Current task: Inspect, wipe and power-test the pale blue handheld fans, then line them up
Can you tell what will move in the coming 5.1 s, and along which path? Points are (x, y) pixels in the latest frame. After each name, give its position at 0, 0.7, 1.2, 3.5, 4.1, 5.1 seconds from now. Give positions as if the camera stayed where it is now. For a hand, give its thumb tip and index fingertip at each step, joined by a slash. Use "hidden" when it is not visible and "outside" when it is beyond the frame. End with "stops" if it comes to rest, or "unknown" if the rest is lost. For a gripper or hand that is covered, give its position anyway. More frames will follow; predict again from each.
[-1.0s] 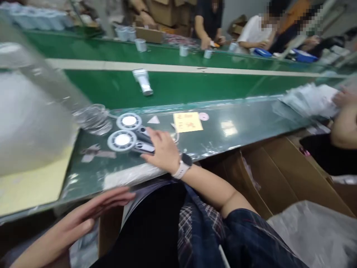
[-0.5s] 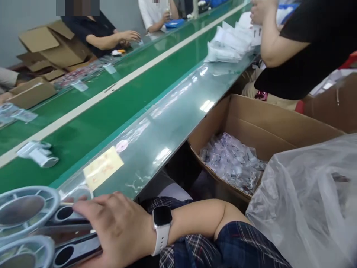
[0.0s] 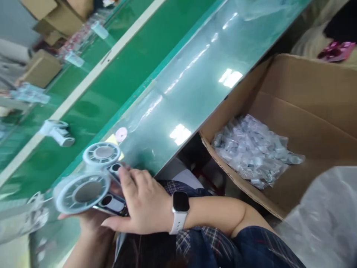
pale blue handheld fan: (92, 197) (85, 189) (63, 243) outside outside (3, 229)
pale blue handheld fan: (108, 160) (107, 164) (71, 222) (9, 209) (39, 196) (59, 191)
left hand: (52, 207)/(109, 171) (36, 199)/(103, 181) (10, 264)/(91, 219) outside outside/(23, 222) outside/(32, 221)
right hand: (91, 231)/(118, 166) (103, 211)/(111, 172) (112, 206)/(123, 193) (12, 253)/(58, 217) (32, 226)/(62, 201) (54, 208)/(71, 193)

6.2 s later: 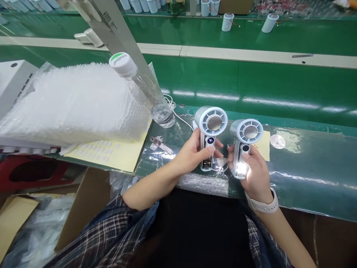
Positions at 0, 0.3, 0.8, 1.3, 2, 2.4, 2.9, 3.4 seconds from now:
pale blue handheld fan: (210, 134) (213, 138) (218, 138) (208, 137) (210, 134) (211, 145) (220, 182) (219, 217)
pale blue handheld fan: (245, 143) (247, 146) (245, 144) (241, 144) (252, 152) (257, 158) (261, 174) (276, 255)
left hand: (218, 148)/(211, 137) (207, 142)/(211, 137) (217, 150)/(215, 135) (202, 135)/(223, 142) (215, 147)/(216, 139) (209, 135)/(215, 145) (210, 187)/(216, 168) (222, 210)/(242, 206)
right hand: (240, 150)/(235, 147) (259, 142)/(234, 146) (252, 144)/(237, 141) (243, 151)/(234, 142) (255, 150)/(240, 150) (269, 161)/(250, 152) (267, 173)/(253, 159) (231, 241)/(259, 222)

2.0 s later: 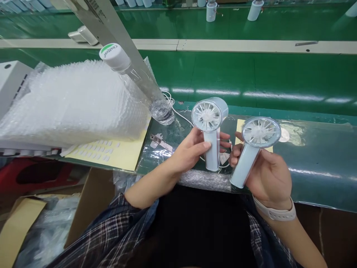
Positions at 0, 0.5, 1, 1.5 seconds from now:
pale blue handheld fan: (210, 128) (211, 141) (222, 178) (221, 213)
pale blue handheld fan: (254, 146) (260, 152) (264, 168) (283, 250)
left hand: (215, 142)/(216, 133) (209, 130)/(216, 141) (211, 183)/(217, 163) (224, 206)/(246, 201)
right hand: (258, 144)/(241, 144) (273, 154)/(252, 146) (270, 167)/(256, 153) (235, 237)/(265, 217)

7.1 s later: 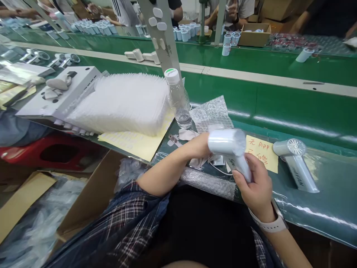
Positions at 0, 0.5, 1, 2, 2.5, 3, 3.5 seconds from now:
pale blue handheld fan: (231, 149) (248, 152) (229, 151) (332, 239) hidden hidden hidden
pale blue handheld fan: (295, 159) (295, 159) (295, 159) (295, 159) (295, 159) (293, 157) (270, 162)
clear bubble wrap bag: (212, 116) (214, 121) (214, 121) (345, 239) outside hidden hidden
clear bubble wrap bag: hidden hidden hidden hidden hidden (152, 91) (208, 122)
left hand: (224, 147)/(227, 145) (227, 154)/(227, 153) (215, 131)/(220, 123) unknown
right hand: (234, 169)/(239, 158) (247, 171)/(256, 163) (230, 167)/(234, 155) outside (356, 266)/outside (290, 170)/(297, 170) (266, 177)/(268, 177)

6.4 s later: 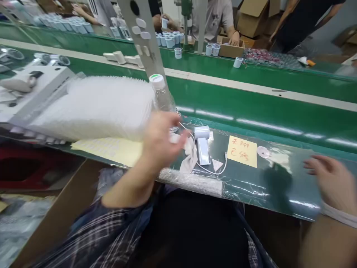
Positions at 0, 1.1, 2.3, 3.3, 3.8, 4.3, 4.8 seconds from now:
pale blue handheld fan: (202, 143) (207, 122) (229, 142) (229, 142) (228, 143) stops
white charging cable: (204, 168) (199, 163) (200, 135) stops
left hand: (190, 133)/(184, 120) (220, 136)/(212, 130) (228, 165)/(225, 150) (226, 166)/(227, 148) (228, 166)/(225, 147) (229, 171)/(229, 148) (229, 169)/(229, 148)
right hand: (287, 153)/(279, 158) (212, 153)/(211, 162) (223, 154)/(225, 134) (221, 154)/(227, 137) (226, 151)/(228, 136) (225, 154)/(233, 132) (226, 151)/(228, 132)

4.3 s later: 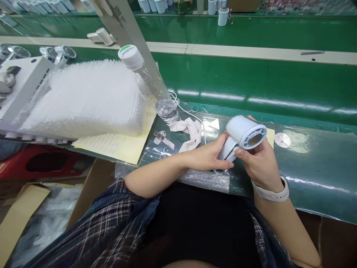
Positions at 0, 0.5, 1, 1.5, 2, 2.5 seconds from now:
pale blue handheld fan: (241, 138) (238, 137) (239, 137) (240, 137) (239, 137) (233, 127)
left hand: (238, 169)/(239, 138) (238, 165)/(238, 138) (238, 166)/(238, 138) (238, 168)/(240, 136) (238, 166)/(239, 138) (238, 155)/(227, 130)
right hand: (233, 148)/(244, 118) (234, 145)/(237, 119) (235, 147)/(239, 118) (234, 148)/(240, 118) (234, 148)/(238, 119) (238, 140)/(242, 137)

